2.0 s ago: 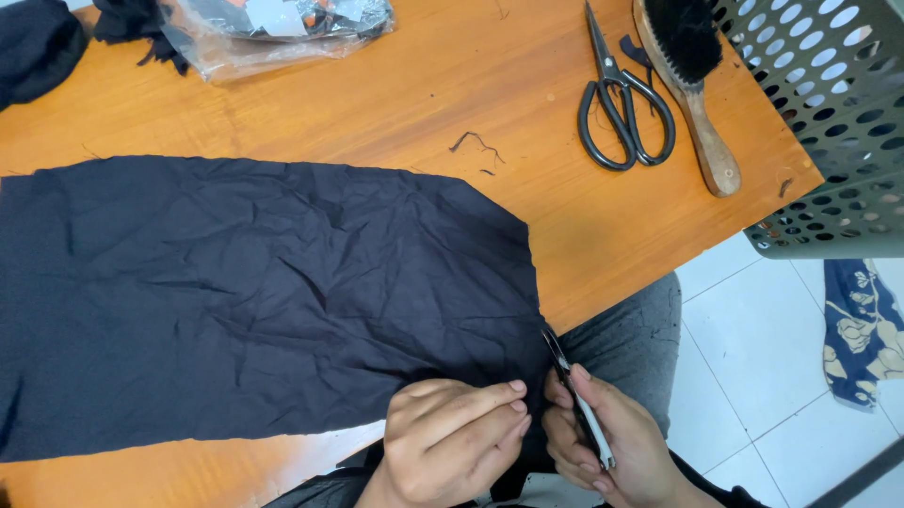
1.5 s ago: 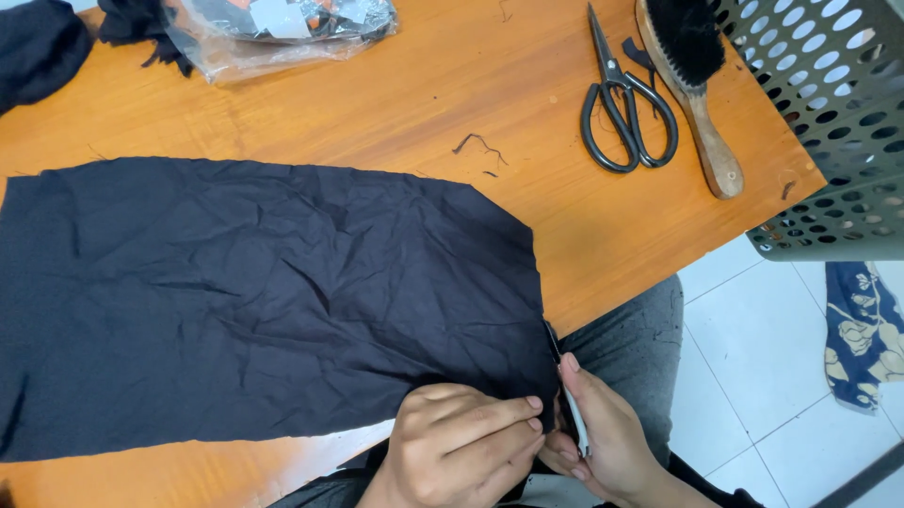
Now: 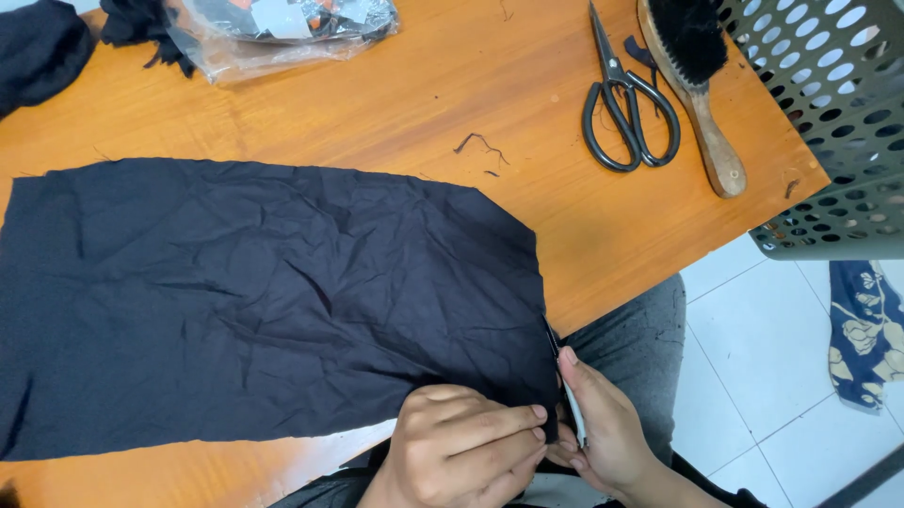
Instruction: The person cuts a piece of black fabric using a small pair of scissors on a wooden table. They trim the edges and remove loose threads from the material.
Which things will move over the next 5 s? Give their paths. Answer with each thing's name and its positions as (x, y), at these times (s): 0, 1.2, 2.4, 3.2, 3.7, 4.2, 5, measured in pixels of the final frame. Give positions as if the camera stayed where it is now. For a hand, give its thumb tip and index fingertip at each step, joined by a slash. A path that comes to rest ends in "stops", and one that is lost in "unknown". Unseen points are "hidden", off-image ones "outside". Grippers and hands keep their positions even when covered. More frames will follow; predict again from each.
large black fabric piece: (275, 303) (278, 308) (274, 323) (267, 332) (248, 329) (250, 325) (255, 326)
small white-handled thread snips: (568, 384) (563, 382) (565, 379) (572, 405) (562, 394) stops
left hand: (538, 438)/(533, 440) (546, 456)/(542, 456) (543, 465)/(541, 463) (535, 401)/(528, 292) (515, 403)/(521, 368) (508, 406)/(515, 377) (512, 412)/(521, 382)
right hand: (575, 354)/(549, 388) (571, 357)/(548, 395) (574, 353)/(552, 386) (581, 366)/(561, 416) (572, 353)/(545, 400) stops

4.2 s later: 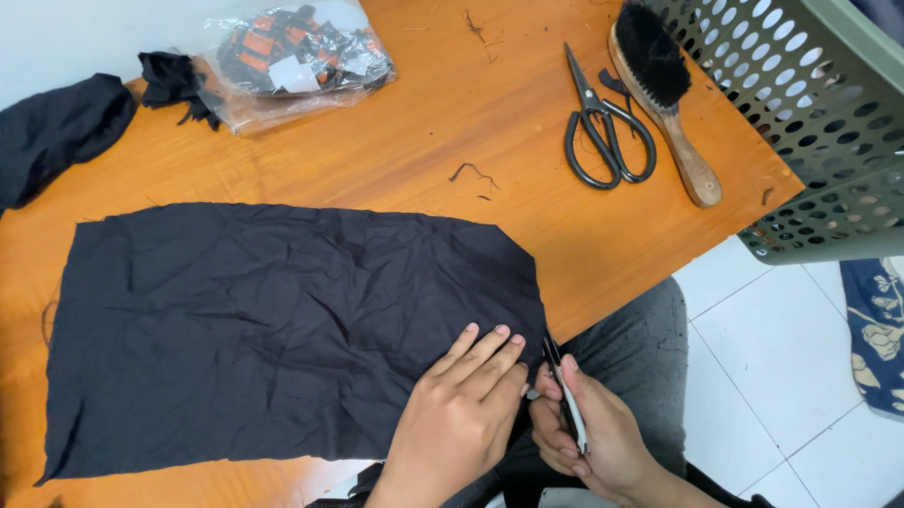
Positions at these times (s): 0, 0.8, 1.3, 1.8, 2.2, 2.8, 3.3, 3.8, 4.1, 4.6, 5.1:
left hand: (518, 397)/(521, 370) (522, 403)/(528, 375) (516, 404)/(527, 378) (517, 410)/(527, 384) (517, 407)/(527, 384) (515, 413)/(527, 386) (515, 413)/(529, 389) (534, 421)/(533, 395) (525, 377)/(526, 334) (538, 348)/(532, 253) (529, 343)/(514, 245)

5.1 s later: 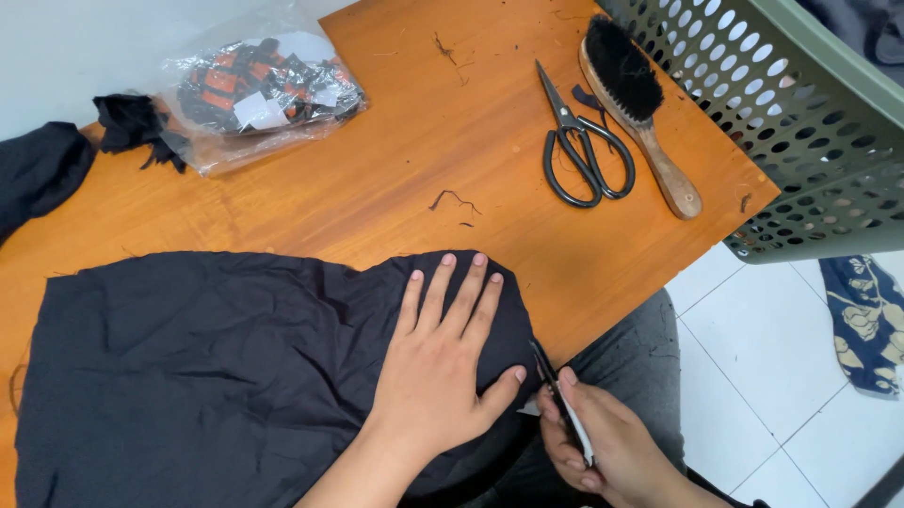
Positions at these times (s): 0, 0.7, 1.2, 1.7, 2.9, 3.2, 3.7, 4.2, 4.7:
large black fabric piece: (268, 385) (266, 391) (227, 421) (232, 449) (217, 433) stops
small white-handled thread snips: (562, 402) (571, 393) (564, 417) (522, 438) (493, 423) stops
left hand: (517, 375)/(495, 277) (482, 352)/(379, 255) (435, 361)/(325, 280) (469, 466)/(410, 363) (449, 413)/(380, 350) stops
right hand: (571, 365)/(556, 419) (517, 404)/(539, 407) (564, 399)/(555, 426) (532, 423)/(490, 452) (501, 411)/(494, 448) (494, 409)/(491, 449) (502, 415)/(498, 449) (499, 411)/(496, 450) (494, 406)/(493, 445)

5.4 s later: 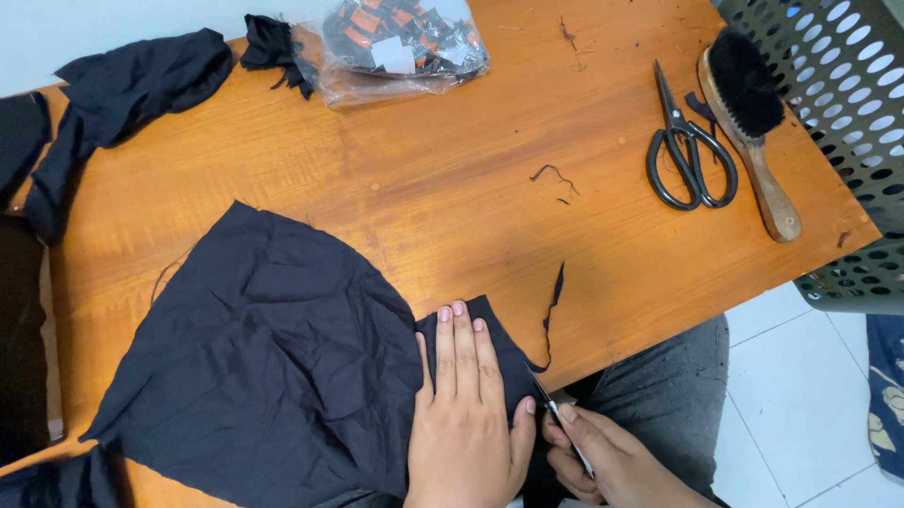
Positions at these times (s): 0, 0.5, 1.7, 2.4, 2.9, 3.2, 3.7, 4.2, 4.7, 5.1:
small white-handled thread snips: (559, 421) (555, 415) (556, 418) (550, 408) (551, 407) (546, 402) (548, 406) (544, 402) (543, 399) (549, 412)
right hand: (566, 413)/(560, 449) (562, 408)/(554, 445) (565, 411)/(558, 449) (559, 400)/(552, 440) (558, 397)/(552, 437) (555, 390)/(550, 435) (557, 395)/(551, 439) (555, 389)/(546, 434) (552, 386)/(546, 435) (566, 402)/(557, 448)

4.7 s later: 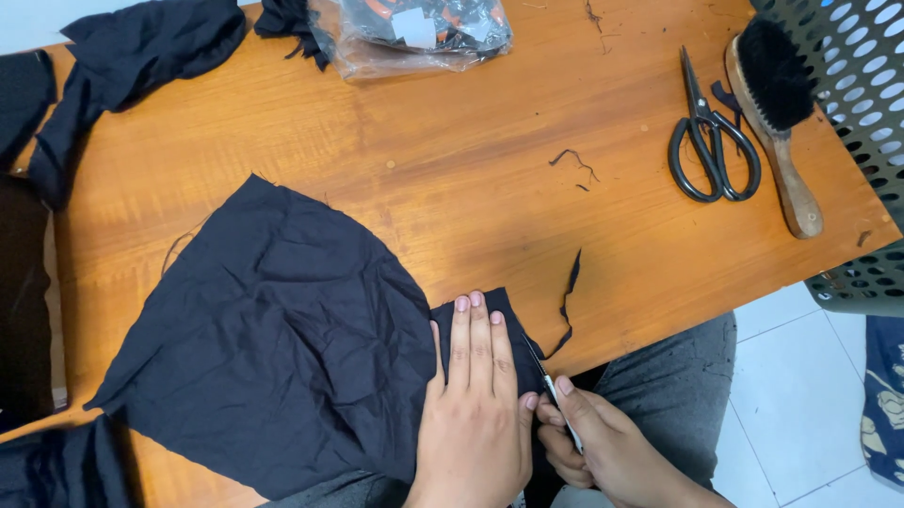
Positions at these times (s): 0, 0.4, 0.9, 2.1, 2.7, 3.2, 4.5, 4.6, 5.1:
left hand: (537, 403)/(499, 319) (536, 403)/(497, 321) (540, 412)/(500, 330) (528, 427)/(508, 343) (531, 425)/(509, 343) (533, 426)/(508, 343) (535, 426)/(510, 346) (535, 419)/(508, 345) (533, 418)/(510, 343)
right hand: (564, 379)/(555, 427) (576, 394)/(565, 441) (570, 384)/(561, 433) (572, 402)/(558, 443) (564, 395)/(550, 436) (567, 399)/(553, 441) (566, 386)/(556, 434) (566, 382)/(555, 431) (560, 376)/(549, 424)

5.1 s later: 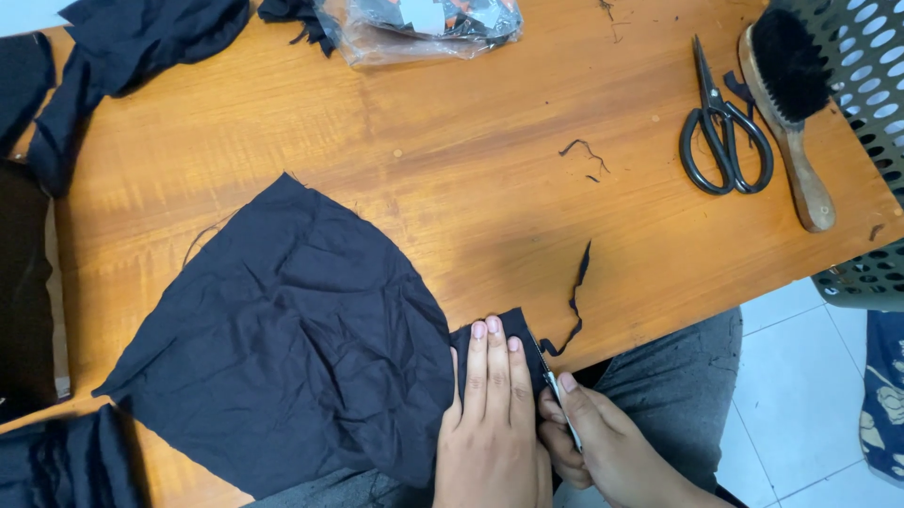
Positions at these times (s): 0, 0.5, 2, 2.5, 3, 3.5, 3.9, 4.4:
small white-handled thread snips: (557, 391) (562, 396) (559, 391) (560, 390) (565, 401) (563, 389) (566, 392) (572, 402)
left hand: (542, 419)/(520, 343) (539, 420)/(518, 343) (543, 425)/(522, 346) (543, 425)/(521, 346) (541, 431)/(524, 345) (541, 403)/(522, 342) (539, 399)/(525, 342) (540, 393)/(530, 345)
right hand: (569, 376)/(557, 424) (578, 381)/(561, 428) (573, 375)/(557, 423) (572, 375)/(558, 422) (579, 390)/(565, 435) (577, 369)/(564, 421) (585, 375)/(568, 424) (589, 390)/(571, 437)

